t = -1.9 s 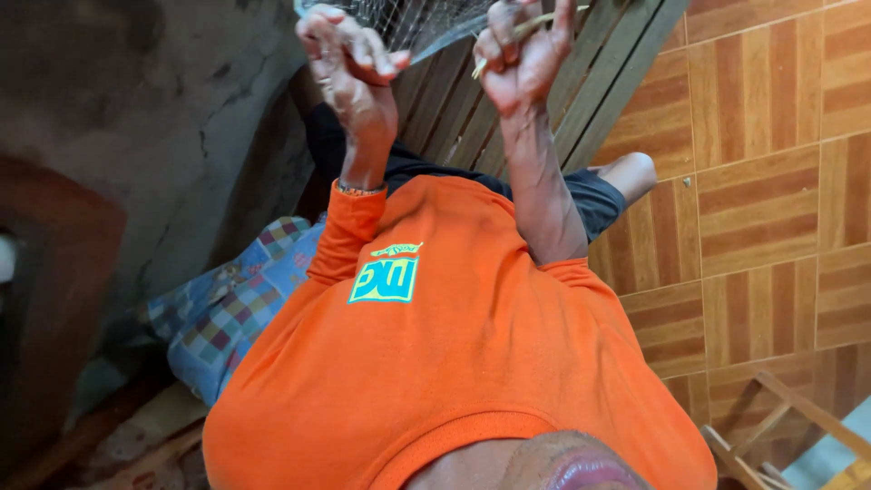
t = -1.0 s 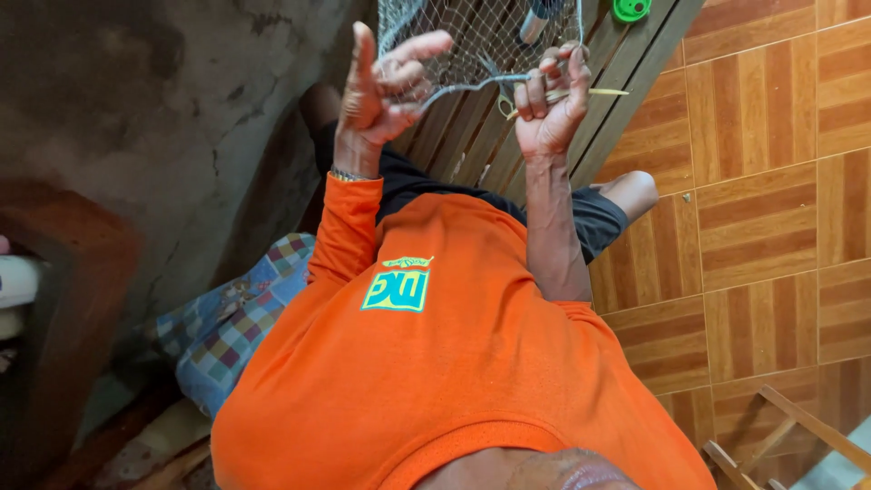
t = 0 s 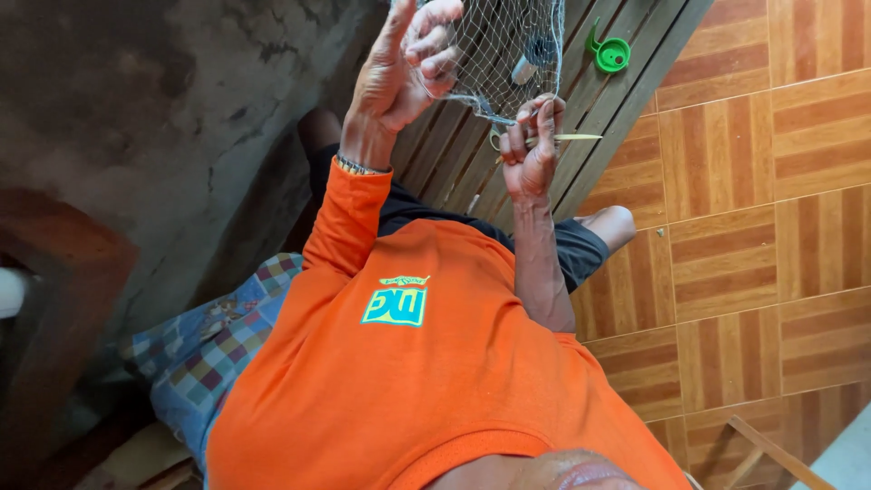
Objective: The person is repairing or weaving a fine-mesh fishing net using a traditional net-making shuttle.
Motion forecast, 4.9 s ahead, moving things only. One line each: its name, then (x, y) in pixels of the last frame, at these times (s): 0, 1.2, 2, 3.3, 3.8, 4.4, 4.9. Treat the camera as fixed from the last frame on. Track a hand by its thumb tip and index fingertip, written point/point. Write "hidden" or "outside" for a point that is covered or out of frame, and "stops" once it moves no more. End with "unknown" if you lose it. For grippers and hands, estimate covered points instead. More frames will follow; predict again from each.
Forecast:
fine-mesh fishing net: (493, 57) (473, 64) (485, 62) (498, 54) (506, 67) (498, 63) (487, 62)
yellow net-making shuttle: (554, 137) (563, 167) (574, 171) (580, 173) (584, 176) (581, 172) (574, 164)
left hand: outside/(459, 15) (338, 26)/(376, 31) (368, 12)/(389, 29) (411, 19)/(423, 14) (415, 19)/(425, 16) (415, 28)/outside (427, 42)/(492, 21)
right hand: (549, 107)/(536, 107) (558, 139)/(545, 139) (568, 141)/(557, 141) (574, 141)/(562, 141) (576, 144)/(564, 146) (572, 141)/(560, 141) (554, 133)/(542, 138)

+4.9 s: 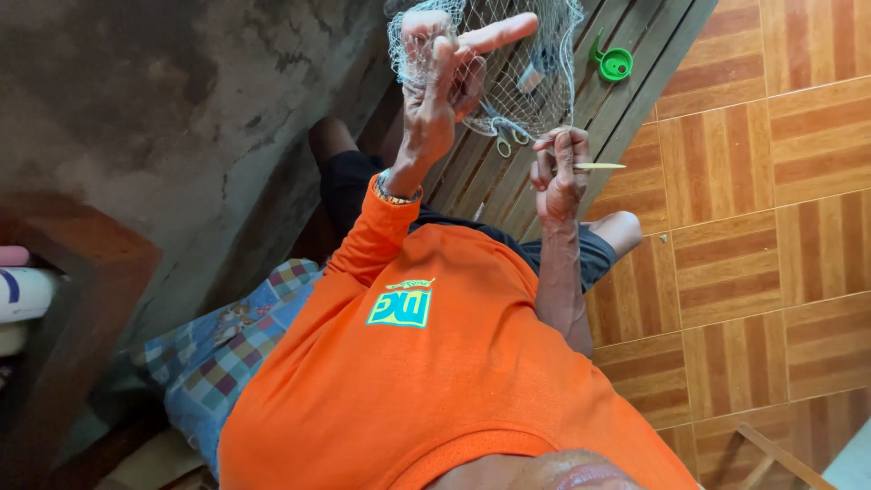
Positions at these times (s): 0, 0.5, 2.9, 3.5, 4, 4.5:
fine-mesh fishing net: (501, 65) (458, 32) hidden hidden (449, 51) (462, 55)
yellow net-making shuttle: (584, 166) (622, 83) hidden hidden hidden (446, 46)
right hand: (564, 136)/(552, 141) (620, 100)/(610, 70) unknown

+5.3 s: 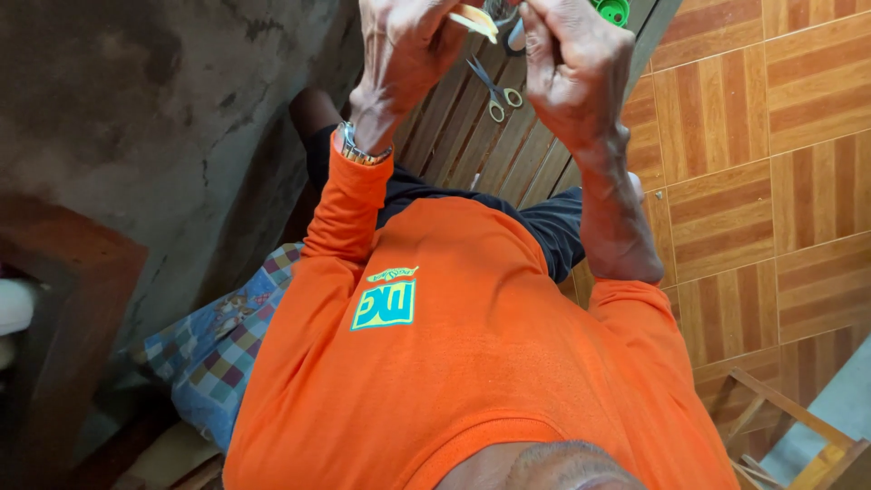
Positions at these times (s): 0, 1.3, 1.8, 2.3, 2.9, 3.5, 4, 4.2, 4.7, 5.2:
fine-mesh fishing net: (501, 11) hidden (439, 12) hidden hidden hidden hidden hidden hidden hidden
yellow net-making shuttle: (470, 20) hidden (461, 89) (468, 27) (507, 52) (499, 41) (475, 42) (472, 43) (466, 49) (478, 48)
left hand: (462, 3)/outside (503, 73)/(498, 64) (439, 15)/(439, 32) (499, 50)/(500, 16) (474, 66)/(498, 32) (480, 62)/(505, 35) (465, 56)/(488, 60) (462, 55)/(482, 58) (461, 60)/(466, 64) (459, 68)/(466, 47)

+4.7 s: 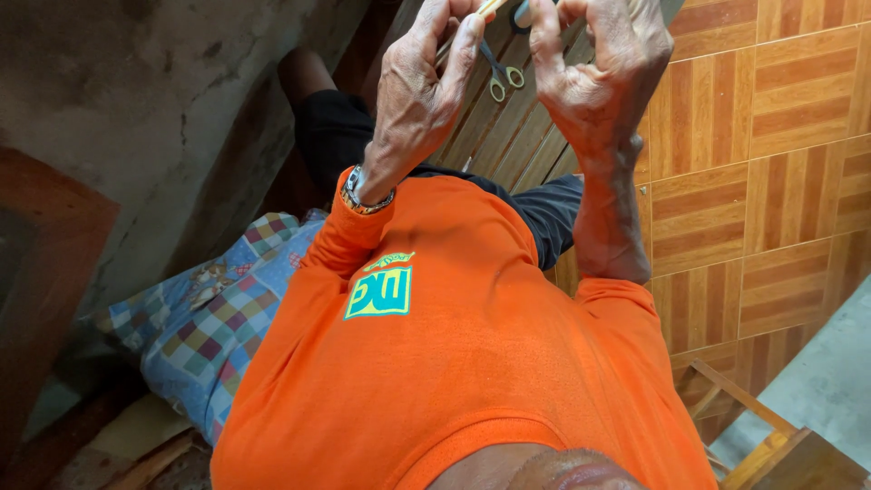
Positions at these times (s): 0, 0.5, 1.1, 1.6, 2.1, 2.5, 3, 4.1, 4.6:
yellow net-making shuttle: (483, 12) (496, 12) (501, 18) (476, 8) outside outside outside outside (672, 20)
left hand: (477, 24)/(481, 29) (473, 33)/(484, 10) (468, 30)/(480, 20) outside (484, 39)/(494, 30) outside outside outside outside
right hand: (549, 1)/(569, 33) (563, 8)/(560, 36) (553, 18)/(564, 35) (599, 9)/outside outside outside outside (621, 3)/(596, 24) (659, 17)/(630, 34)

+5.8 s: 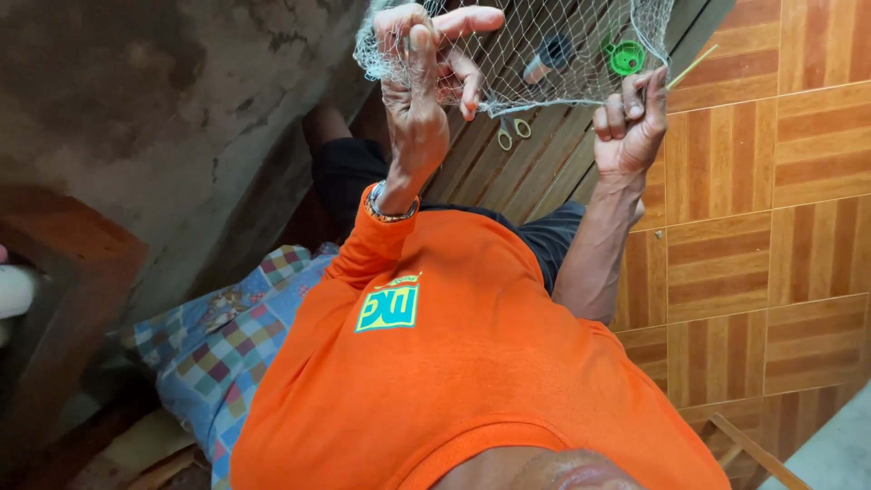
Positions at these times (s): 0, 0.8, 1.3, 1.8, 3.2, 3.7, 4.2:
fine-mesh fishing net: (524, 52) (435, 61) (436, 50) (436, 40) hidden hidden (453, 41)
yellow net-making shuttle: (678, 79) (664, 45) (539, 26) (534, 18) hidden hidden hidden
left hand: (415, 34)/(425, 49) (425, 64)/(509, 51) (416, 58)/(495, 44) (424, 52)/(499, 35) unknown
right hand: (665, 73)/(640, 86) (658, 67)/(627, 38) (564, 42)/(559, 18) (554, 34)/(548, 12) outside/(622, 35) (596, 36)/(565, 45) (637, 43)/(605, 53)

